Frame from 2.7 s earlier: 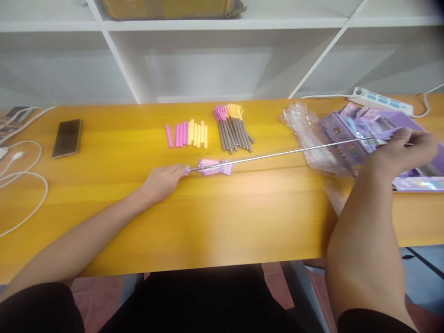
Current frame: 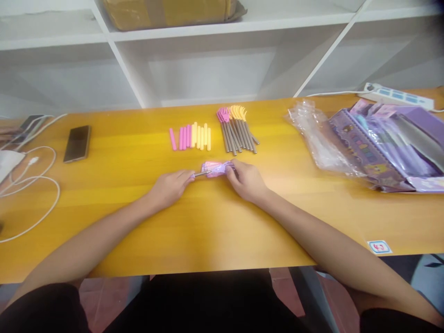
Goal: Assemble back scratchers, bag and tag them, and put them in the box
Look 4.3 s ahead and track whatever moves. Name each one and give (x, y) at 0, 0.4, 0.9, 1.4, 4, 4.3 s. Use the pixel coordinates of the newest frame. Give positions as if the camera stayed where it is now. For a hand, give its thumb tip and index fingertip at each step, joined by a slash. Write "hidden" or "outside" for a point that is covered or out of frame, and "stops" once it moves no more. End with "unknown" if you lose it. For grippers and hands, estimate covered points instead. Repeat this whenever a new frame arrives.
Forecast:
purple telescopic back scratcher: (203, 173) (202, 173) (202, 174) (203, 173) (281, 151) (280, 151)
left hand: (192, 179)/(192, 178) (192, 179)/(192, 178) (193, 180)/(194, 177) (192, 179)/(192, 177) (183, 173)/(184, 172) (184, 173)/(185, 173)
right hand: (226, 167)/(231, 174) (227, 166)/(232, 175) (227, 167)/(234, 176) (228, 164)/(233, 173) (405, 136)/(384, 131) (400, 136)/(377, 133)

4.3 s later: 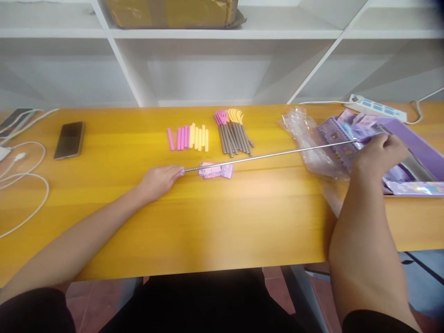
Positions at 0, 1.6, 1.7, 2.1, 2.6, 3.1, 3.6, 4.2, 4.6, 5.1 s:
purple telescopic back scratcher: (274, 154) (194, 174) (195, 174) (194, 174) (194, 174) (199, 175) (198, 177) (285, 147) (236, 174) (236, 172)
clear plastic sleeve bag: hidden hidden hidden hidden (322, 156) (266, 132) (175, 225) (192, 194) (178, 184) (180, 185)
left hand: (181, 174)/(182, 173) (185, 178)/(187, 174) (186, 178)/(187, 174) (186, 178)/(187, 175) (185, 177)/(187, 174) (201, 198)/(208, 186) (201, 193)/(205, 194) (185, 176)/(185, 181) (169, 162)/(170, 170) (174, 163)/(177, 174)
right hand: (380, 144)/(361, 141) (320, 147)/(324, 149) (315, 148)/(323, 149) (330, 148)/(334, 148) (332, 143)/(338, 145) (250, 160)/(240, 154) (219, 181)/(216, 180) (277, 149)/(260, 158) (233, 177)/(234, 175) (230, 175)/(231, 173)

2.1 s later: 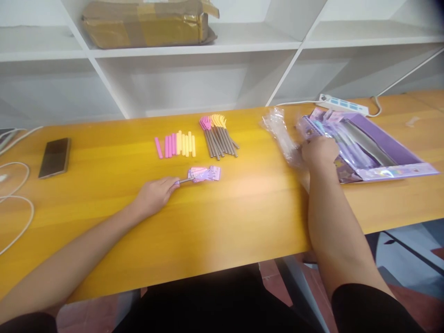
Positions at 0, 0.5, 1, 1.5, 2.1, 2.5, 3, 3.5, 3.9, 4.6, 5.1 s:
purple telescopic back scratcher: (185, 180) (185, 181) (188, 181) (188, 183) (260, 149) (223, 177) (223, 174) (220, 179) stops
clear plastic sleeve bag: hidden (302, 153) (244, 136) (168, 232) (182, 200) (169, 192) (170, 193) (158, 198) (152, 197) (155, 207) (155, 208)
left hand: (177, 185)/(179, 182) (176, 184)/(178, 181) (192, 203)/(198, 191) (192, 198)/(196, 199) (174, 183)/(176, 188) (158, 171)/(160, 178) (162, 172)/(167, 182) (177, 184)/(171, 183) (175, 181)/(167, 181) (181, 188)/(168, 196) (182, 189)/(169, 199)
right hand: (307, 145)/(311, 144) (308, 140)/(314, 141) (234, 163)/(224, 157) (207, 185)/(204, 184) (253, 151)/(241, 160) (220, 179)/(221, 177) (217, 178)/(219, 176) (213, 182)/(214, 179) (216, 179)/(216, 175) (217, 180)/(214, 183) (217, 183)/(213, 183)

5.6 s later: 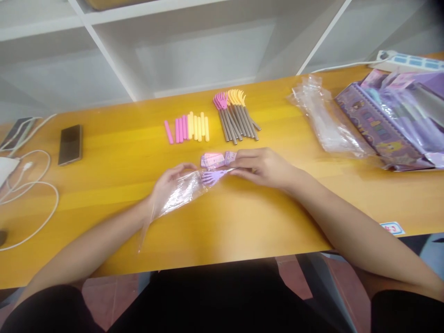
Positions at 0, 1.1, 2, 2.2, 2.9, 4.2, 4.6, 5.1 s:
purple telescopic back scratcher: (237, 169) (234, 178) (233, 178) (235, 174) (248, 176) (271, 145) (264, 150) (266, 122)
clear plastic sleeve bag: (170, 199) (169, 222) (165, 230) (171, 231) (173, 230) (160, 273) (191, 264) (195, 247)
left hand: (189, 169)/(194, 171) (206, 187)/(207, 183) (203, 188)/(207, 179) (205, 190)/(208, 180) (202, 179)/(201, 175) (186, 151)/(201, 157) (202, 203)/(203, 185) (191, 188)/(191, 188)
right hand: (233, 173)/(225, 172) (231, 183)/(223, 180) (229, 182)/(221, 180) (231, 177)/(225, 174) (234, 176)/(241, 185) (264, 154)/(274, 167) (258, 159)/(260, 170) (280, 121)/(252, 136)

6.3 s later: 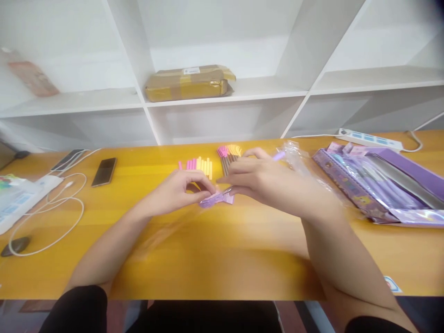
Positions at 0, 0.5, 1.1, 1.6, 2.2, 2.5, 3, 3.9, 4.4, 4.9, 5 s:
purple telescopic back scratcher: (236, 184) (230, 152) (242, 159) (198, 179) (187, 184) (188, 196) (198, 197) (208, 199) (212, 194) (205, 201) (205, 200)
clear plastic sleeve bag: (170, 233) (183, 218) (186, 219) (176, 196) (183, 191) (185, 198) (195, 201) (207, 202) (212, 199) (203, 206) (203, 205)
left hand: (214, 196)/(216, 197) (218, 181)/(210, 178) (220, 180)/(221, 180) (202, 167)/(207, 169) (194, 162)/(199, 163) (192, 163)/(197, 164) (203, 171)/(198, 160) (211, 177)/(204, 174) (208, 176)/(203, 166) stops
right hand: (230, 188)/(218, 190) (241, 169)/(231, 151) (265, 123)/(259, 106) (226, 160)/(213, 152) (216, 176)/(201, 170) (207, 187)/(193, 177) (213, 175)/(213, 166) (214, 173)/(215, 170) (216, 166)/(216, 167) (217, 166)/(218, 175) (215, 166)/(219, 176)

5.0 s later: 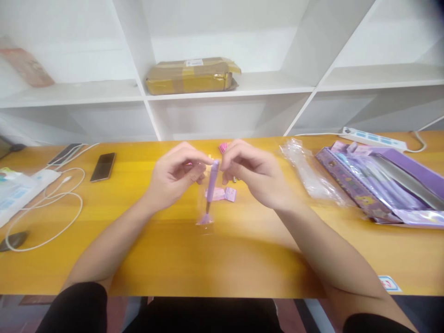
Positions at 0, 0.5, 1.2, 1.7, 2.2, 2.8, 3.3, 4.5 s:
purple telescopic back scratcher: (210, 198) (209, 199) (207, 198) (206, 196) (212, 208) (218, 147) (184, 156) (198, 258)
clear plastic sleeve bag: (208, 203) (208, 202) (205, 201) (204, 200) (213, 213) (208, 152) (179, 151) (198, 258)
left hand: (210, 174)/(210, 165) (210, 175)/(208, 176) (215, 180)/(202, 168) (214, 183)/(207, 165) (215, 186)/(204, 182) (201, 188)/(209, 172) (175, 133)/(173, 139) (216, 218)/(216, 214)
right hand: (222, 162)/(225, 173) (225, 165)/(227, 172) (213, 184)/(214, 172) (212, 182)/(223, 181) (213, 192)/(223, 189) (256, 125)/(250, 128) (210, 190)/(211, 184) (213, 194)/(217, 195)

